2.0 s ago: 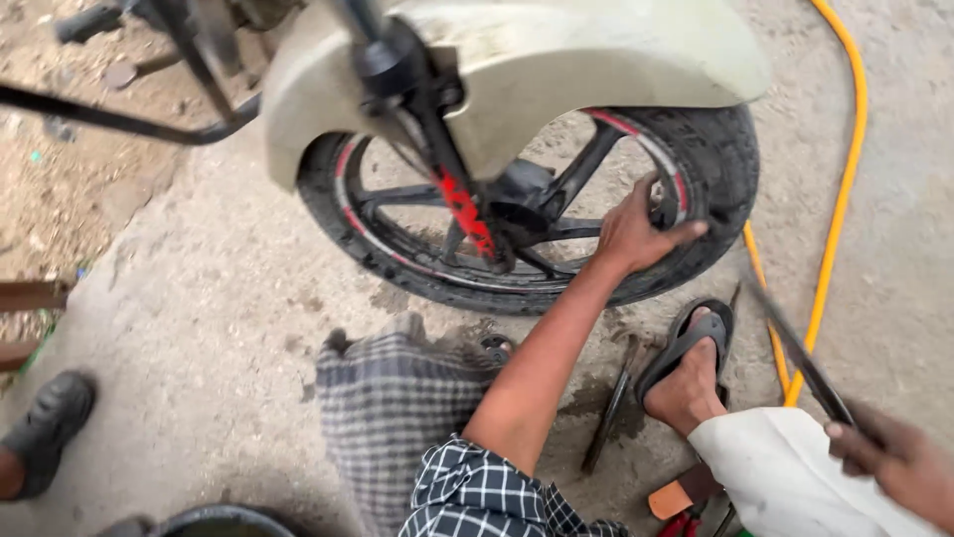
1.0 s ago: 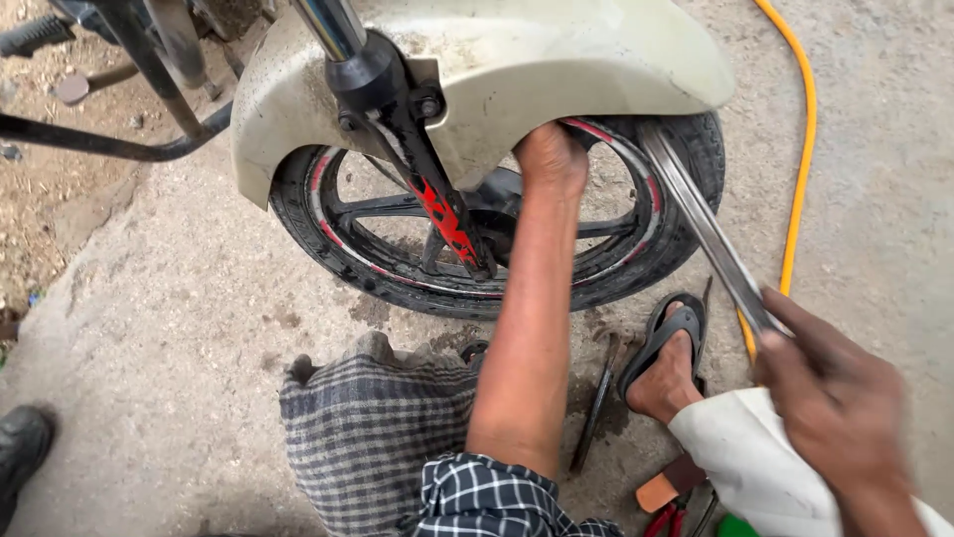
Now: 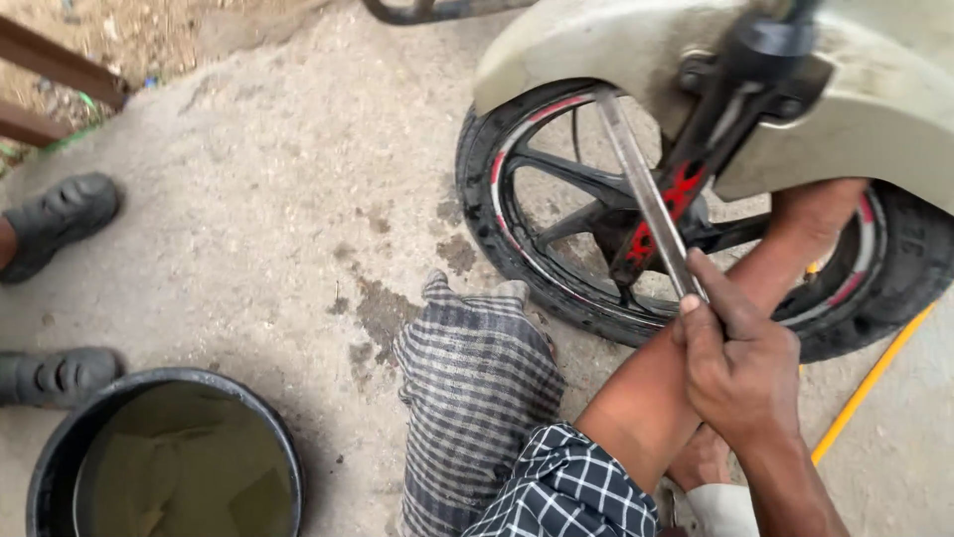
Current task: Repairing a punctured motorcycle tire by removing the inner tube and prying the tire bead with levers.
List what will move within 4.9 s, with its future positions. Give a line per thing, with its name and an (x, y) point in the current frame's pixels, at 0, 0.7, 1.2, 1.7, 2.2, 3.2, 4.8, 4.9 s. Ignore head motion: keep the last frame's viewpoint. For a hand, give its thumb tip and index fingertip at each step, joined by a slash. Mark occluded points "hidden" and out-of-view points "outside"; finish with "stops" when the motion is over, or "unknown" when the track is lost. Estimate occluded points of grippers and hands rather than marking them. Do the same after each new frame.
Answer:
long steel tire lever: (650, 206) (654, 158) (719, 255) (784, 463) (757, 459) (861, 442) hidden (930, 322)
black motorcycle front wheel with tire: (689, 216) (702, 195) (693, 195) (674, 220) (665, 232) (709, 218) (720, 223) (728, 222)
left hand: (811, 106)/(797, 96) (799, 100)/(778, 90) (884, 155)/(857, 134) (781, 344)/(770, 289) (799, 351)/(763, 305) (817, 184)/(768, 174) (904, 225)/(877, 182) (905, 227)/(883, 181)
right hand: (694, 307)/(700, 265) (698, 256)/(694, 215) (794, 412)/(808, 356) (762, 512)/(749, 503) (739, 497)/(725, 503) (795, 472)/(789, 475) unknown

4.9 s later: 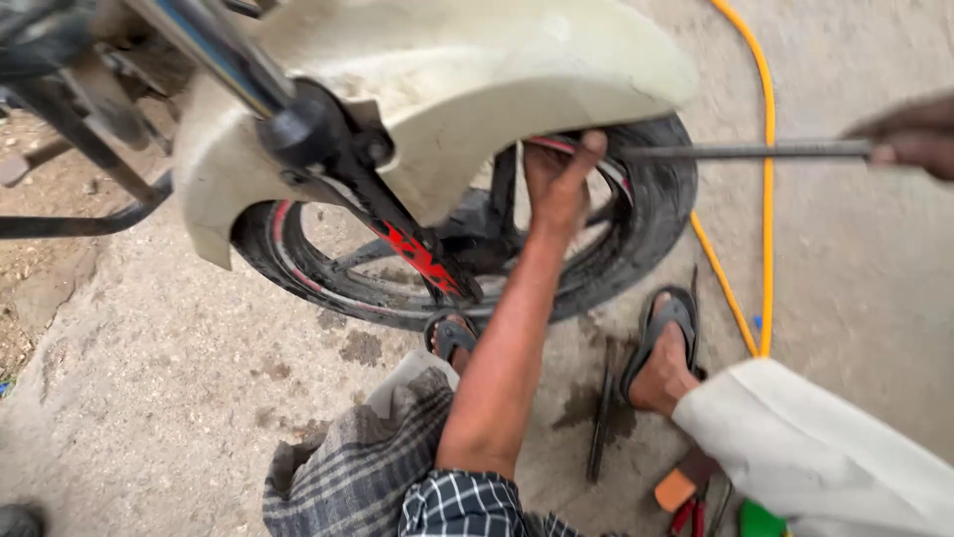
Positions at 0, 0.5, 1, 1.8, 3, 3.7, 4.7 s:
long steel tire lever: (745, 151) (639, 276) (597, 269) (751, 214) (575, 296) (724, 244) (615, 267)
black motorcycle front wheel with tire: (470, 224) (486, 223) (476, 229) (478, 226) (487, 228) (480, 221) (448, 240)
left hand: (599, 138)/(565, 103) (613, 133)/(600, 111) (635, 192)/(633, 165) (652, 175)/(629, 148) (658, 232)/(615, 210) (650, 209)/(605, 206) (591, 147)/(566, 121)
right hand: (856, 158)/(853, 135) (631, 348)/(641, 355) (569, 318)/(565, 329) (859, 244)/(846, 248) (560, 315)/(546, 337) (793, 271)/(808, 270) (687, 388)/(687, 340)

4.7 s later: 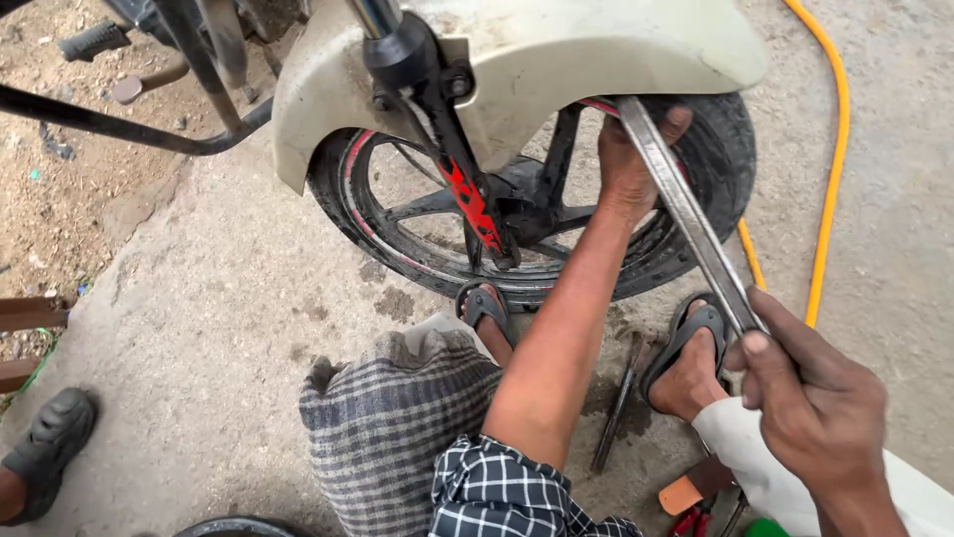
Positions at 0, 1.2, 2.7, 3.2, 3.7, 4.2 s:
long steel tire lever: (693, 224) (436, 197) (637, 281) (616, 280) (645, 317) (756, 313)
black motorcycle front wheel with tire: (525, 191) (534, 162) (533, 193) (533, 203) (537, 204) (543, 190)
left hand: (684, 114)/(660, 93) (626, 97)/(592, 71) (669, 259)/(657, 247) (683, 254)/(667, 257) (720, 246)/(673, 211) (730, 227)/(674, 213)
right hand: (750, 345)/(755, 302) (498, 301)/(495, 256) (576, 375)/(582, 360) (538, 337)/(544, 320) (621, 358)/(603, 374) (807, 360)/(818, 383)

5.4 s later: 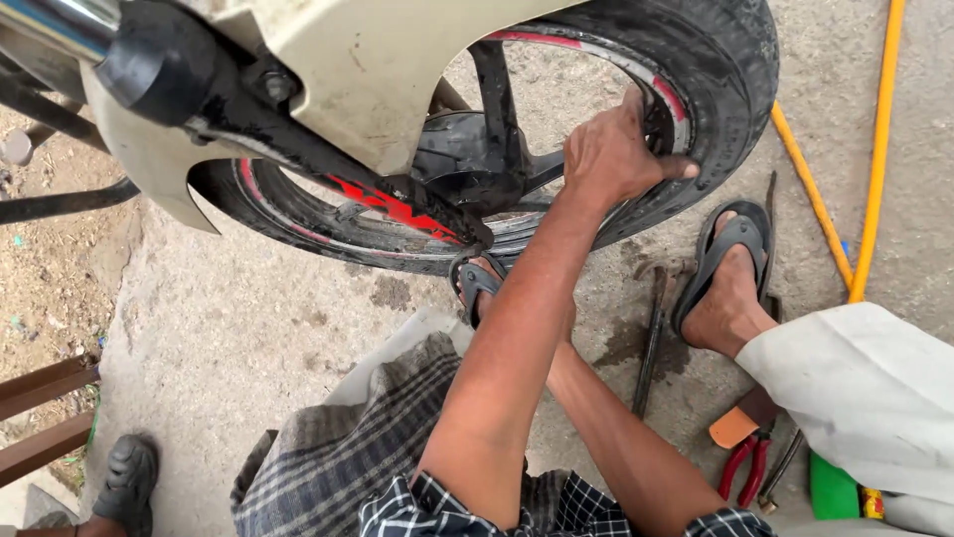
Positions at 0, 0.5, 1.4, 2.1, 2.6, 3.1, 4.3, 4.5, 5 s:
long steel tire lever: (596, 228) (572, 236) (681, 272) (749, 263) (811, 255) (719, 164) (766, 223) (813, 242) (721, 292)
black motorcycle front wheel with tire: (480, 157) (486, 149) (460, 148) (456, 135) (448, 139) (428, 138) (444, 114) (475, 107) (449, 163)
left hand: (697, 176)/(637, 105) (705, 169)/(642, 108) (677, 175)/(612, 114) (717, 141)/(632, 107) (651, 110)/(587, 61) outside (564, 72)/(543, 51) (634, 120)/(592, 76) (638, 145)/(607, 124)
right hand: (548, 281)/(525, 271) (566, 278)/(533, 272) (700, 299)/(711, 357) (791, 243)/(791, 243) (894, 389)/(891, 331) (821, 293)/(825, 235) (793, 340)/(797, 310) (789, 341)/(784, 331) (724, 362)/(718, 367)

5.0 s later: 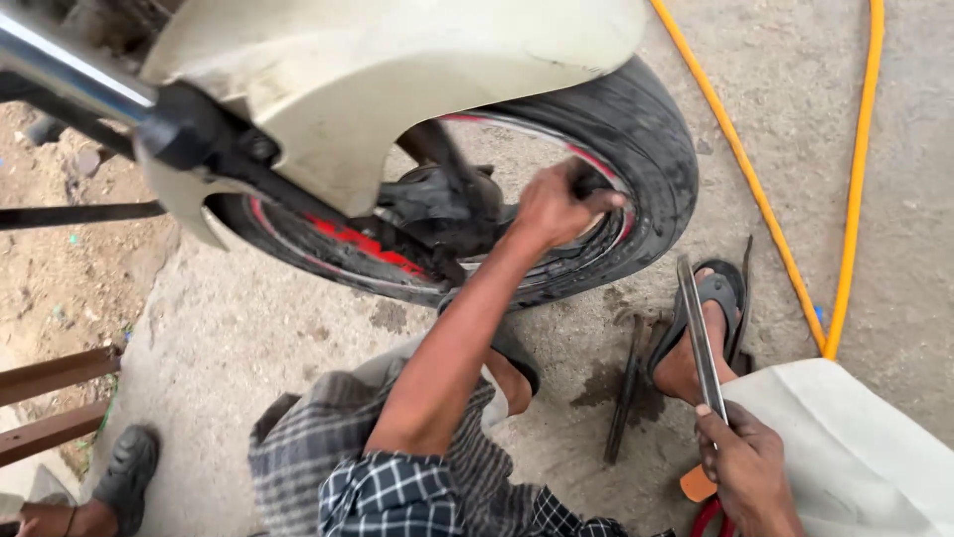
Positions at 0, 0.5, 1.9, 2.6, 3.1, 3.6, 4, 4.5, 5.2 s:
long steel tire lever: (702, 343) (724, 289) (615, 217) (601, 261) (665, 327) (782, 208) (660, 285) (609, 241) (604, 281)
black motorcycle front wheel with tire: (450, 201) (454, 166) (478, 179) (464, 195) (460, 205) (449, 211) (468, 189) (487, 177) (498, 205)
left hand: (624, 200)/(598, 177) (571, 105)/(543, 105) (630, 201)/(630, 181) (665, 172)/(647, 133) (668, 191)/(643, 137) (652, 177)/(624, 151) (651, 169)/(617, 158) (632, 210)/(635, 190) (675, 229)/(641, 179)
right hand: (701, 411)/(697, 417) (706, 381)/(701, 386) (570, 311)/(570, 298) (563, 310)/(543, 316) (676, 374)/(676, 423) (888, 210)/(912, 207) (684, 352)/(683, 354) (556, 325)/(560, 319) (542, 313)/(529, 319)

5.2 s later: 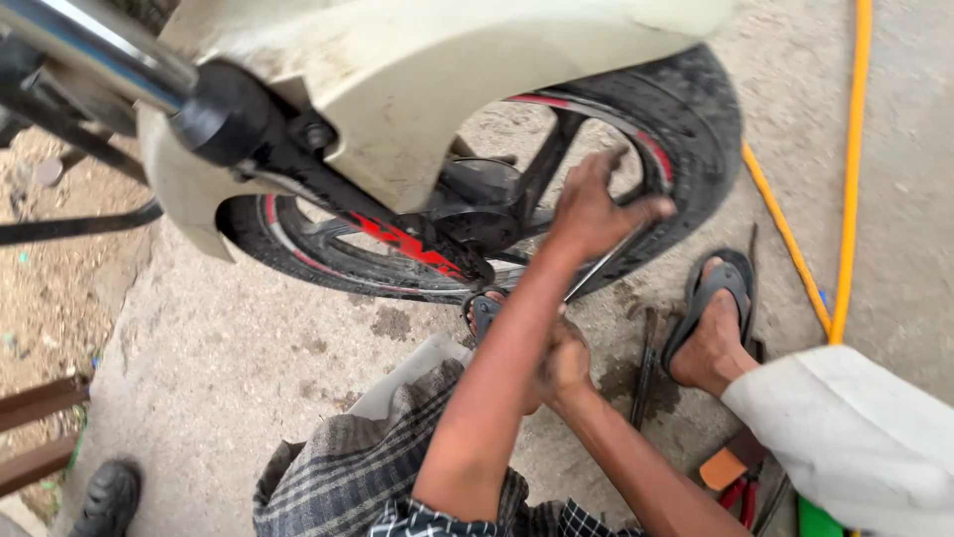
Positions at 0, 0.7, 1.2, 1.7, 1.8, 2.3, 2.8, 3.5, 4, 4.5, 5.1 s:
long steel tire lever: (596, 268) (644, 287) (697, 234) (697, 189) (661, 243) (697, 237) (704, 162) (700, 220) (599, 280) (539, 264) (527, 266)
black motorcycle front wheel with tire: (480, 198) (436, 174) (422, 179) (432, 186) (454, 175) (450, 190) (450, 168) (431, 186) (454, 193) stops
left hand: (664, 210)/(625, 161) (638, 185)/(590, 167) (628, 173)/(586, 160) (596, 169)/(568, 166) (602, 159)/(577, 153) (462, 56)/(450, 32) (469, 31)/(450, 20) (437, 54)/(442, 41) (611, 264)/(580, 245) (582, 239)/(573, 237) (598, 235)/(590, 239)
right hand: (535, 307)/(521, 315) (650, 319)/(655, 369) (774, 263)/(788, 285) (776, 203)/(759, 193) (714, 274)/(711, 268) (787, 350)/(775, 296) (797, 284)/(790, 231) (764, 334)/(765, 287) (588, 385)/(591, 361) (558, 345)/(563, 332) (499, 285)/(464, 287)

